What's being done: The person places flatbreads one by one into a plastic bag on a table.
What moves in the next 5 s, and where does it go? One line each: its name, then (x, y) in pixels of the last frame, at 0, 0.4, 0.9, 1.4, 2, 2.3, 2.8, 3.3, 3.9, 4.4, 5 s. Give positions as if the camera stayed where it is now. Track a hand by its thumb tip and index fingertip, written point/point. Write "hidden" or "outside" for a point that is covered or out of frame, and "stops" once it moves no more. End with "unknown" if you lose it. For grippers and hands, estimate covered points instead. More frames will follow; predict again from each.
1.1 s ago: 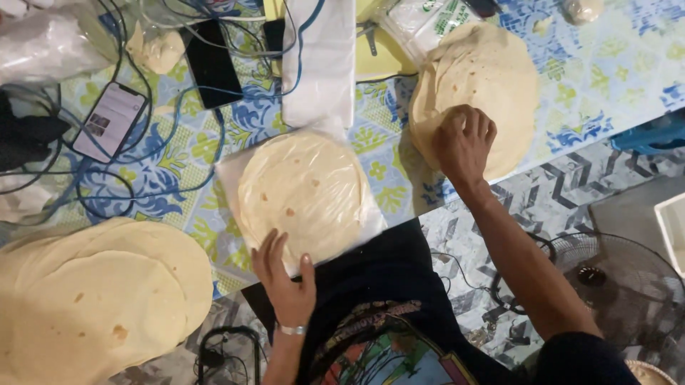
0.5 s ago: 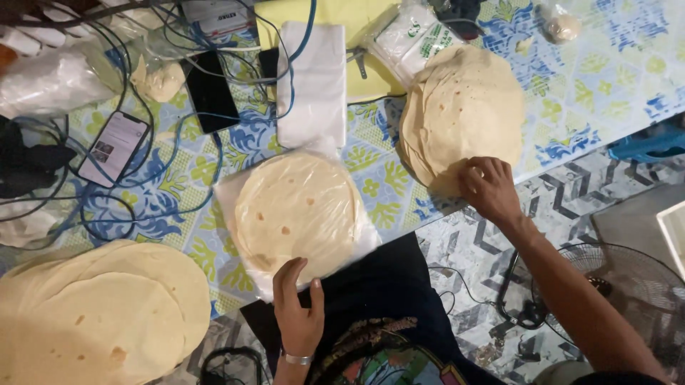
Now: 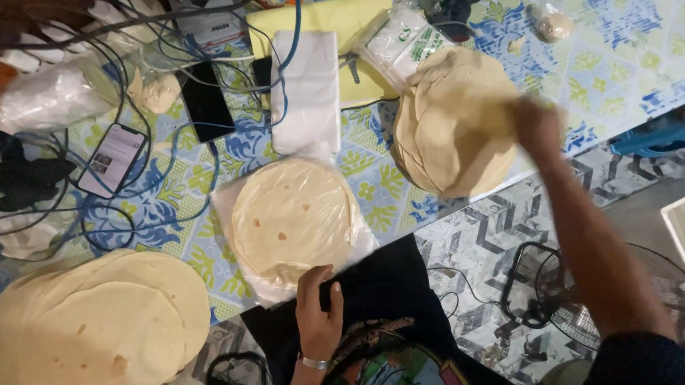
round flatbread: (482, 126) (548, 97) (304, 240) (291, 224) (276, 225) stops
clear plastic sheet: (306, 93) (306, 93) (306, 93) (306, 93) (306, 93) (306, 93) (315, 96) (387, 115) (343, 206) (365, 222) (312, 274)
left hand: (336, 283)/(328, 267) (346, 281)/(344, 265) (290, 265)/(274, 250) (254, 255)/(233, 238) (300, 225)/(281, 200) (303, 230)/(284, 203) (311, 231)/(286, 204) (371, 192)/(352, 165) (323, 234)/(317, 237) (273, 267)/(265, 256) (261, 248)/(267, 246)
right hand: (515, 113)/(515, 113) (570, 74)/(562, 76) (351, 192)/(342, 191) (353, 186)/(355, 180) (303, 222)/(293, 192) (303, 154)/(309, 147) (339, 101)/(339, 101) (400, 142)/(406, 146) (367, 200)/(365, 197) (466, 153)/(464, 151) (380, 286)/(354, 225)

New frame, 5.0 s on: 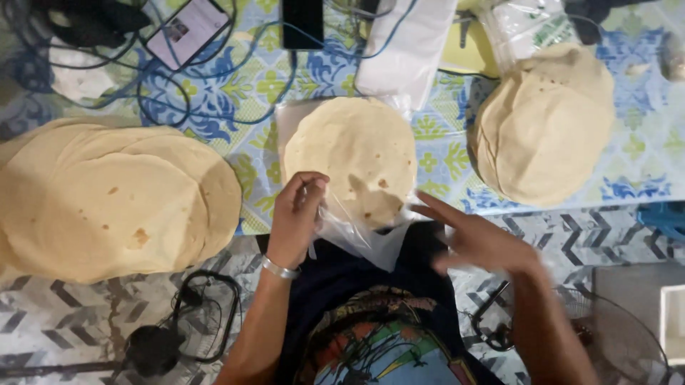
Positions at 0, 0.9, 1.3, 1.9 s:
clear plastic sheet: (362, 230) (353, 167) (353, 172) (347, 164)
left hand: (322, 185)/(326, 185) (290, 131)/(275, 118) (287, 134)/(265, 114) (349, 187)/(334, 147)
right hand: (430, 268)/(416, 198) (399, 106)/(400, 114) (397, 103)/(402, 103) (387, 208)/(398, 142)

